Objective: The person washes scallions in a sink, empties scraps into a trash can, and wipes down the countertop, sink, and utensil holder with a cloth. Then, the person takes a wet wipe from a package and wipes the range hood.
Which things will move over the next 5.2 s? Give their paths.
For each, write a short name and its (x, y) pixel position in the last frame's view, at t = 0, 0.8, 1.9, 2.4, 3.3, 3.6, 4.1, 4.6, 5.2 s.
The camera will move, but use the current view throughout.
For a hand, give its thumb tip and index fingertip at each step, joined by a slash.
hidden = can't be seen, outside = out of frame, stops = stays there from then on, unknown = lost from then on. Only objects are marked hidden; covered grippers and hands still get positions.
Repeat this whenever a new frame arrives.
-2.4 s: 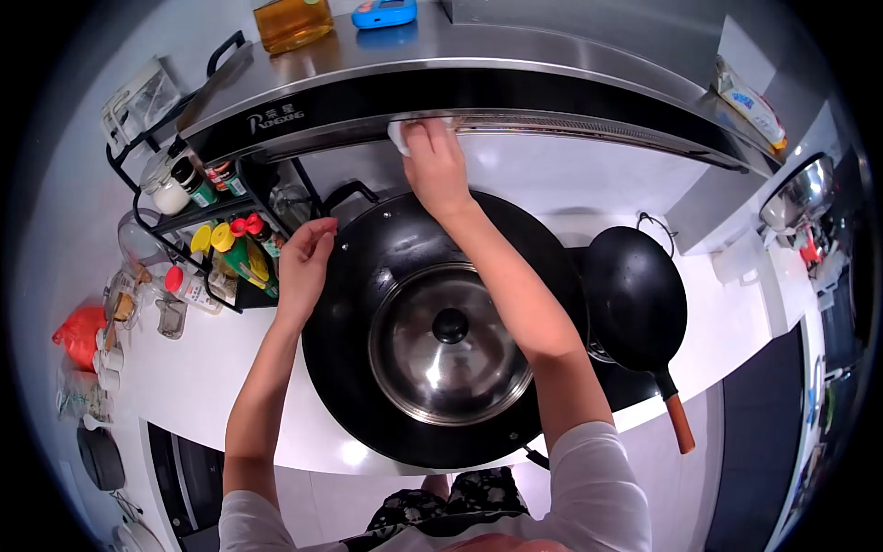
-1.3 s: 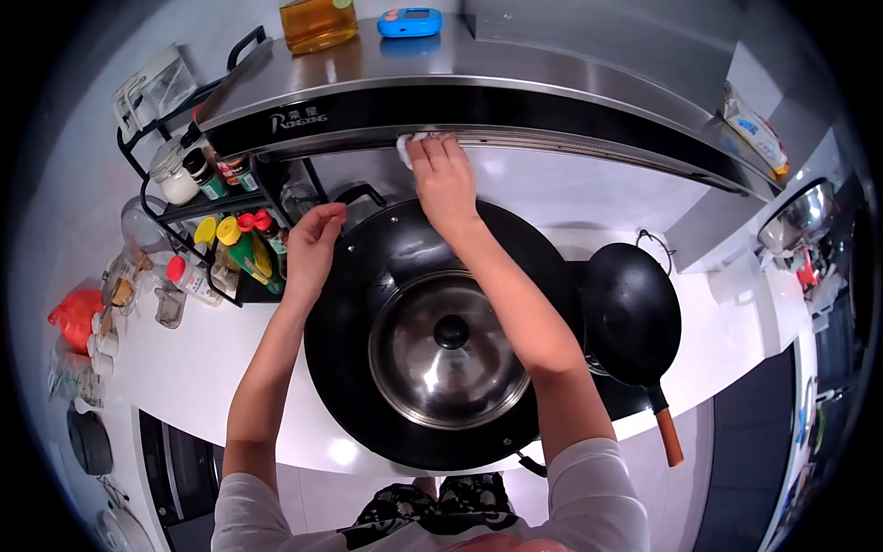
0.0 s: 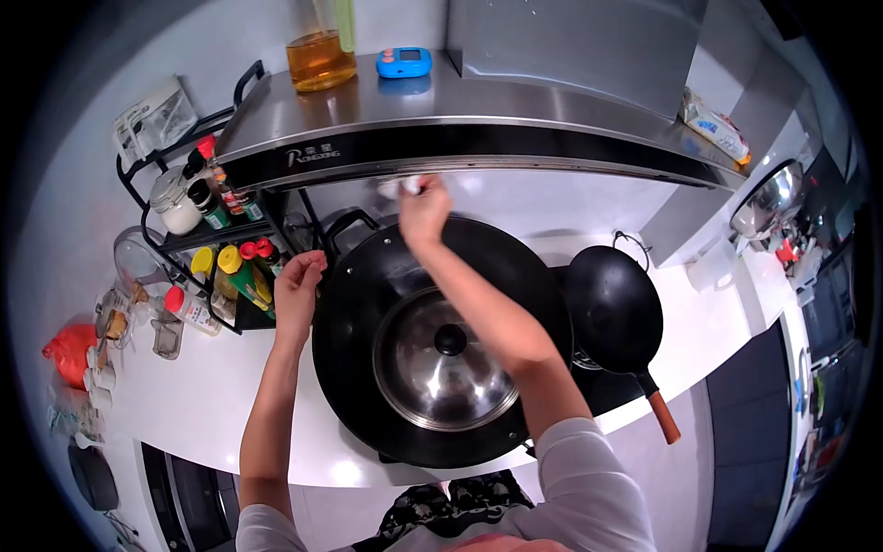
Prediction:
stained white wet wipe: (402, 186) (479, 182) (498, 283) (510, 302) (487, 274) (473, 281) (619, 164) (324, 140) (630, 154)
left hand: (317, 263)/(322, 254) (303, 278)/(311, 268) (423, 266)/(444, 260) (469, 274)/(453, 261) (477, 290)/(485, 273) (459, 292)/(447, 263) (388, 285)/(370, 269) (301, 324)/(293, 315) (335, 306)/(328, 297)
right hand: (403, 184)/(415, 188) (476, 181)/(488, 177) (523, 282)/(519, 257) (528, 300)/(526, 286) (499, 300)/(507, 277) (481, 307)/(489, 264) (602, 186)/(618, 168) (315, 183)/(292, 150) (607, 165)/(614, 148)

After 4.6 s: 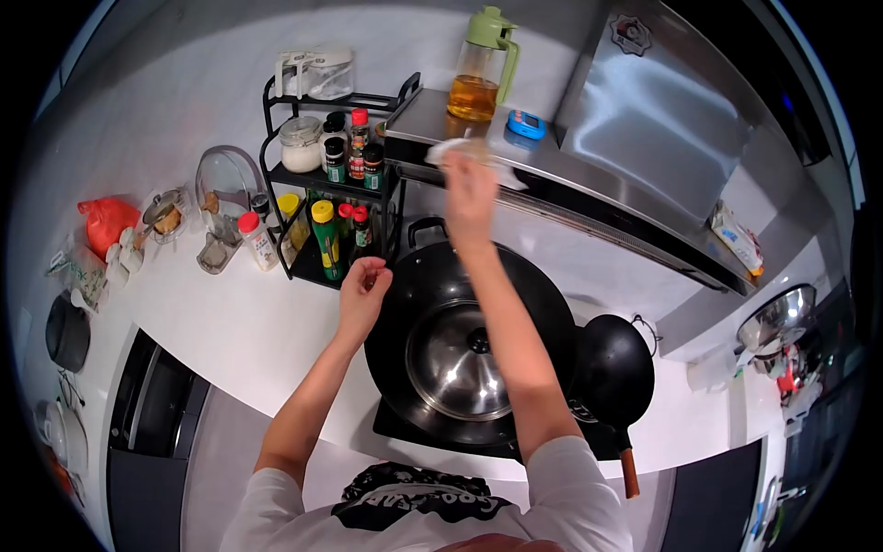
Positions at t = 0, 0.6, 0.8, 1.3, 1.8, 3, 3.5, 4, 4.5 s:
stained white wet wipe: (469, 156) (657, 237) (683, 249) (592, 222) (747, 289) (668, 230) (630, 30) (606, 87) (600, 147)
left hand: (387, 274)/(383, 266) (420, 271)/(417, 263) (438, 269)/(436, 262) (487, 269)/(484, 261) (536, 277)/(534, 270) (549, 255)/(546, 242) (539, 198)/(542, 159) stops
right hand: (449, 181)/(449, 153) (638, 241)/(646, 229) (668, 252)/(683, 242) (581, 244)/(581, 224) (739, 292)/(749, 288) (662, 253)/(667, 231) (634, 54)/(620, 28) (610, 107)/(594, 94) (614, 169)/(590, 158)

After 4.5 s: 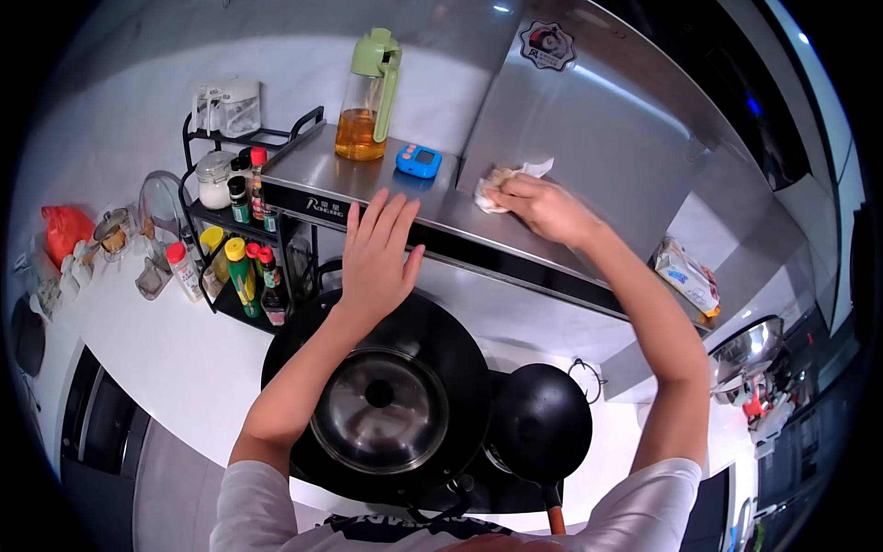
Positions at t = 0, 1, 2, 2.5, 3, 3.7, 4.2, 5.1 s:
stained white wet wipe: (505, 184) (681, 122) (691, 137) (540, 43) (679, 169) (672, 161) (674, 136) (508, 188)
right hand: (522, 209)/(491, 198) (666, 134)/(669, 117) (678, 162)/(676, 144) (543, 77)/(537, 57) (679, 189)/(675, 165) (673, 184)/(666, 157) (672, 151)/(672, 129) (511, 206)/(489, 195)

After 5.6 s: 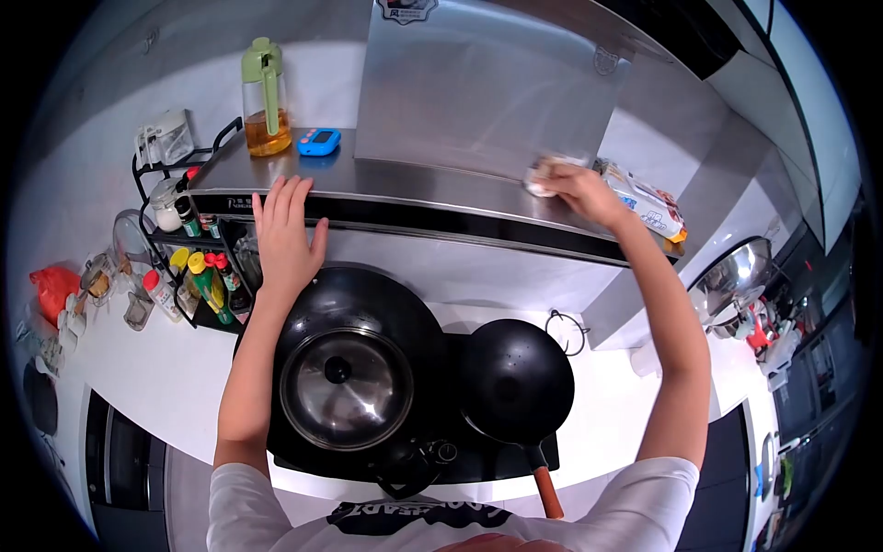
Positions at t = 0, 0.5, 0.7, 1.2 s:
stained white wet wipe: (549, 174) (391, 122) (414, 125) (550, 70)
right hand: (557, 193)/(535, 184) (396, 138)/(373, 136) (427, 143)/(397, 140) (548, 89)/(535, 70)

